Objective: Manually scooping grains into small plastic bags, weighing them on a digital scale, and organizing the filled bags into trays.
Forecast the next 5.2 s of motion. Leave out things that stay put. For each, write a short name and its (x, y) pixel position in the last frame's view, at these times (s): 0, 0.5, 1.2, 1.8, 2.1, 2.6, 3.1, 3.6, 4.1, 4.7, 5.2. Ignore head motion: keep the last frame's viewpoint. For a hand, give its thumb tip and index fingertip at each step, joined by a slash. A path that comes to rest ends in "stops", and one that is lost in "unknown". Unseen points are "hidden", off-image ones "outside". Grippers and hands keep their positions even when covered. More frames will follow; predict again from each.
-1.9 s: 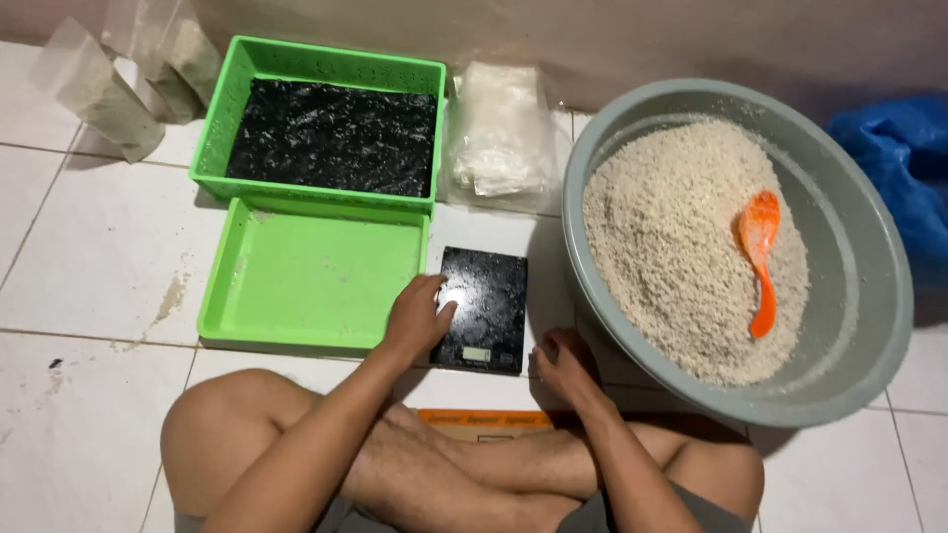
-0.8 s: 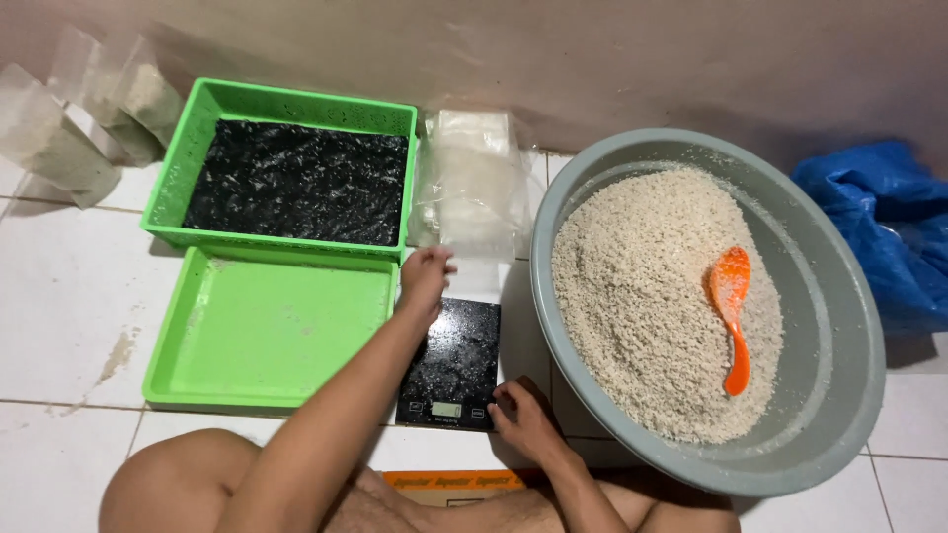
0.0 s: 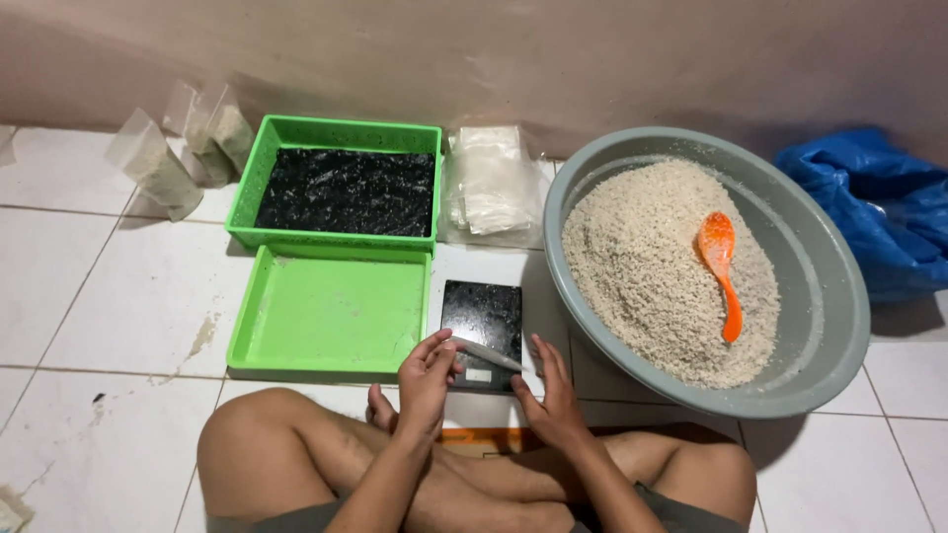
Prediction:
small clear plastic pouch: (486, 355) (501, 360) (495, 378) (476, 381) (477, 381) (475, 383) (482, 368) (645, 276) (645, 275) (647, 271) (653, 274)
orange plastic spoon: (720, 262) (720, 262) (720, 262) (720, 262) (720, 262) (720, 262) (720, 262) (699, 255) (722, 255) (696, 286) (745, 261)
left hand: (451, 350)/(450, 330) (503, 399)/(457, 340) (519, 410)/(470, 348) (506, 398)/(451, 353) (489, 407)/(465, 359) (481, 406)/(457, 356) (517, 394)/(454, 335) (648, 326)/(632, 229) (648, 320)/(624, 237) stops
right hand: (515, 380)/(534, 337) (533, 380)/(530, 347) (518, 409)/(514, 347) (496, 400)/(504, 355) (508, 380)/(502, 349) (499, 382)/(494, 349) (653, 356)/(671, 340) (709, 293)/(722, 293) (738, 297)/(750, 295) (714, 308)/(708, 312) (782, 302)/(773, 296)

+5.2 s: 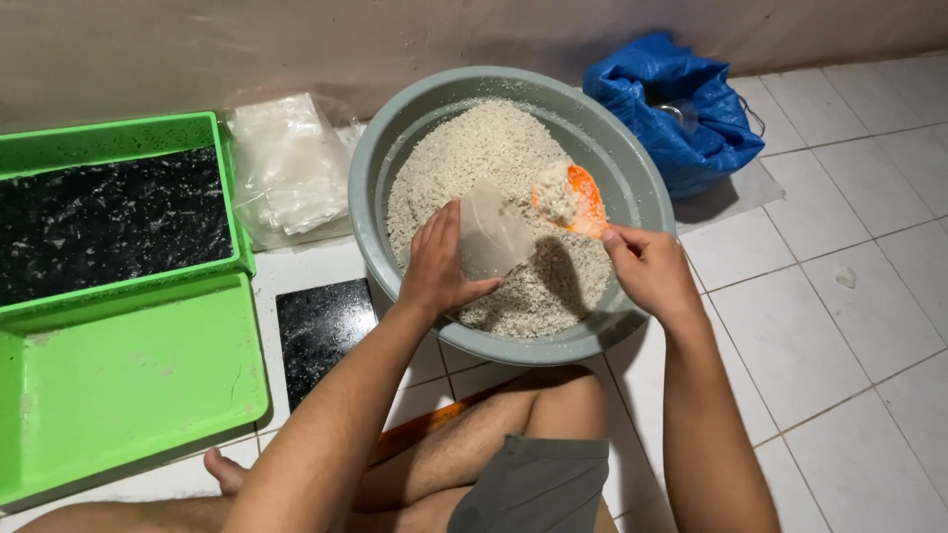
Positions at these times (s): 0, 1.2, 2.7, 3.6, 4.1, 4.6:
orange plastic spoon: (575, 203) (551, 261) (511, 222) (562, 254) (564, 213) (509, 214)
left hand: (501, 284)/(457, 199) (500, 281)/(449, 193) (499, 281)/(445, 192) (502, 277)/(440, 191) (502, 276)/(439, 191) (499, 272)/(433, 188)
right hand: (613, 241)/(605, 233) (568, 289)/(565, 297) (544, 255)/(546, 248) (584, 278)/(582, 277) (605, 248)/(603, 242) (547, 243)/(545, 238)

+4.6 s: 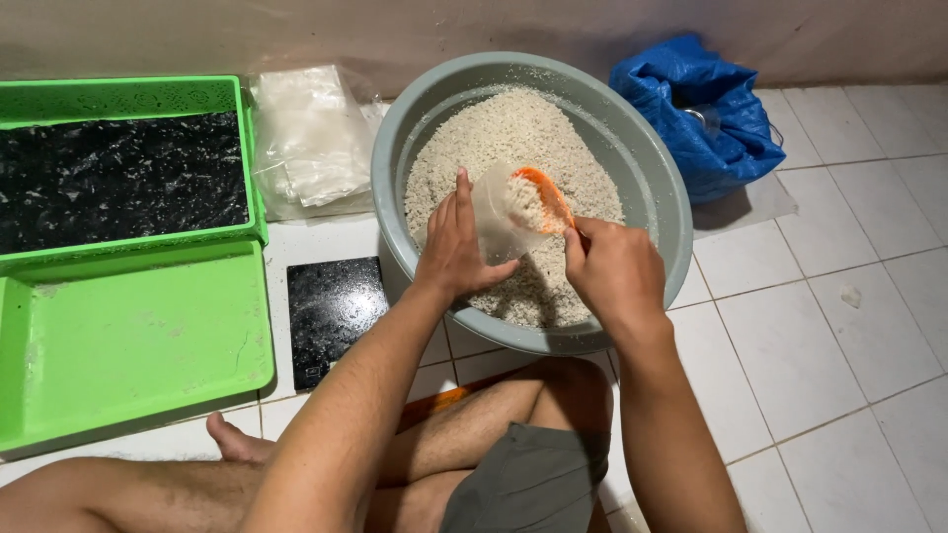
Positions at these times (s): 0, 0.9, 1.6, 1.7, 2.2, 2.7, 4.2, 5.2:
orange plastic spoon: (539, 203) (570, 245) (566, 191) (523, 207) (627, 249) (611, 260) (580, 282) (543, 193)
right hand: (573, 235)/(570, 230) (583, 276)/(583, 274) (593, 232)/(592, 222) (550, 243)/(548, 236) (653, 278)/(653, 279) (637, 286)/(633, 286) (607, 300)/(604, 305) (580, 228)/(578, 229)

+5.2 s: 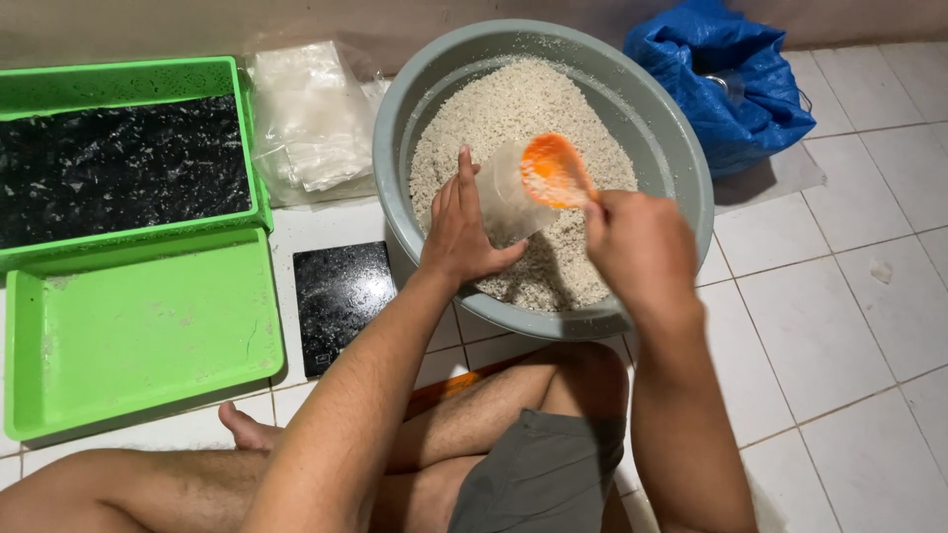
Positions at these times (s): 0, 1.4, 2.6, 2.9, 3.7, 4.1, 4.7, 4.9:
small clear plastic pouch: (508, 195) (512, 195) (509, 195) (506, 195) (491, 248) (488, 204) (387, 191) (328, 238)
orange plastic spoon: (555, 173) (564, 175) (600, 176) (558, 172) (585, 255) (593, 274) stops
left hand: (526, 240)/(464, 149) (524, 240)/(460, 147) (521, 239)/(457, 148) (518, 239)/(457, 148) (466, 225)/(474, 215) (450, 181)/(455, 169) (335, 194)/(337, 175) (278, 243)/(277, 226)
right hand: (594, 211)/(593, 212) (597, 218)/(600, 211) (629, 220)/(630, 212) (593, 215)/(593, 209) (565, 294)/(581, 254) (548, 211)/(543, 221) (466, 174)/(470, 184) (403, 213)/(401, 213)

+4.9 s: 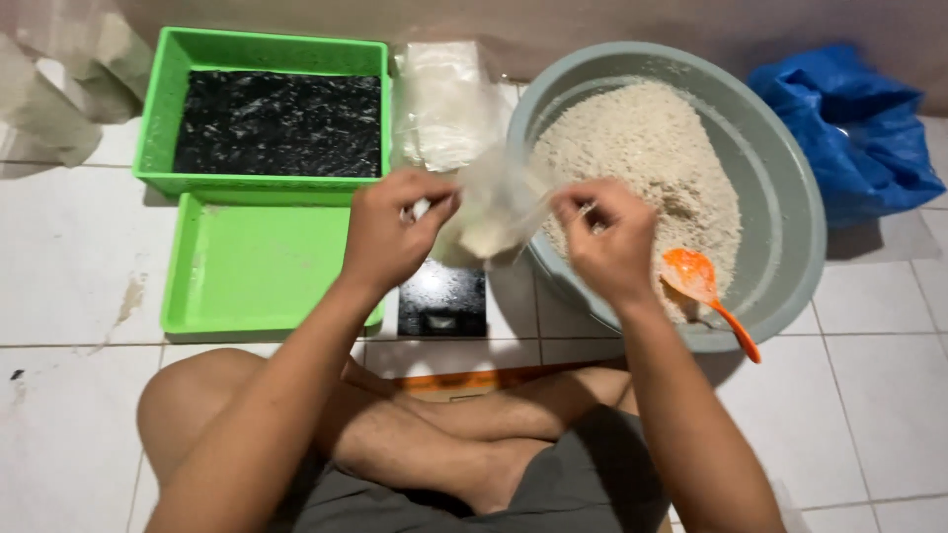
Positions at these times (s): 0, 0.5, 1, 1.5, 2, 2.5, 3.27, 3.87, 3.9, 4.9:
small clear plastic pouch: (493, 207) (454, 269) (465, 253) stops
orange plastic spoon: (701, 290) (701, 290) (701, 290) (720, 286) (739, 306) (751, 248) (730, 259) (789, 300) (790, 301) (691, 243)
left hand: (455, 204)/(461, 189) (417, 277)/(422, 268) (419, 276)/(423, 253) (377, 237)/(364, 219) (376, 238)/(361, 224) (370, 238)/(356, 224) (371, 241)/(357, 226) (379, 236)/(362, 220) (379, 236)/(362, 220) (426, 259)/(422, 233)
right hand: (557, 197)/(558, 197) (493, 275)/(490, 271) (506, 291)/(508, 262) (749, 321)/(771, 312) (784, 336)/(788, 332) (783, 287)/(791, 272) (759, 284)/(767, 275) (814, 327)/(810, 327) (818, 327)/(813, 329) (722, 281)/(727, 270)

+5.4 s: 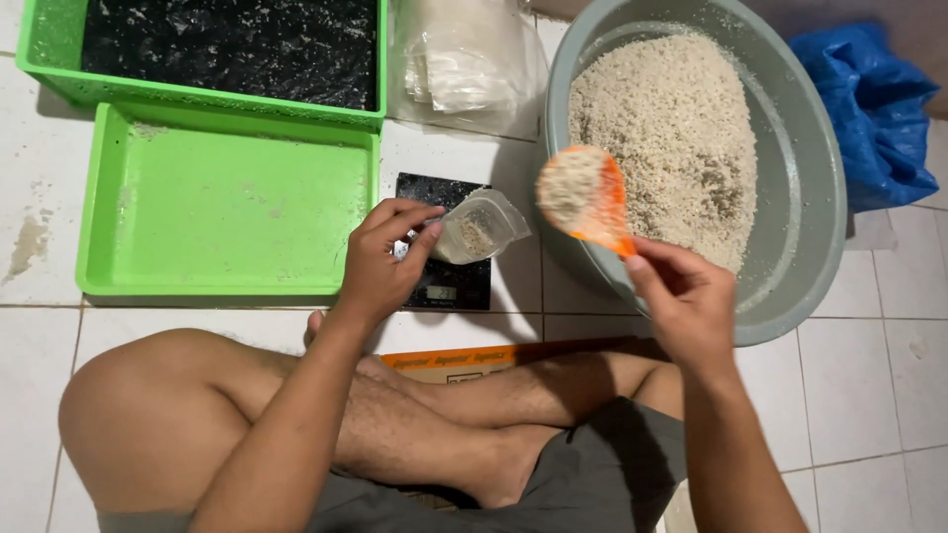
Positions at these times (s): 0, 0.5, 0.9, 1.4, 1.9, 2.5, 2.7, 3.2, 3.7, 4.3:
orange plastic spoon: (587, 201) (528, 199) (518, 208) (514, 212) (766, 185) (729, 268) (727, 262) (745, 238) (706, 227) (622, 204)
left hand: (438, 225)/(442, 209) (445, 220)/(446, 208) (447, 219)/(447, 209) (449, 220)/(447, 208) (418, 204)/(421, 189) (346, 191)/(328, 180) (346, 191)/(326, 179) (375, 191)/(357, 178) (410, 199)/(399, 183) (456, 234)/(452, 214)
right hand: (630, 262)/(634, 242) (579, 243)/(578, 226) (575, 243)/(568, 233) (578, 247)/(565, 240) (787, 251)/(798, 241) (753, 301)/(752, 293) (756, 296)/(754, 288) (780, 286)/(784, 279) (749, 276)/(744, 266) (669, 264)/(668, 242)

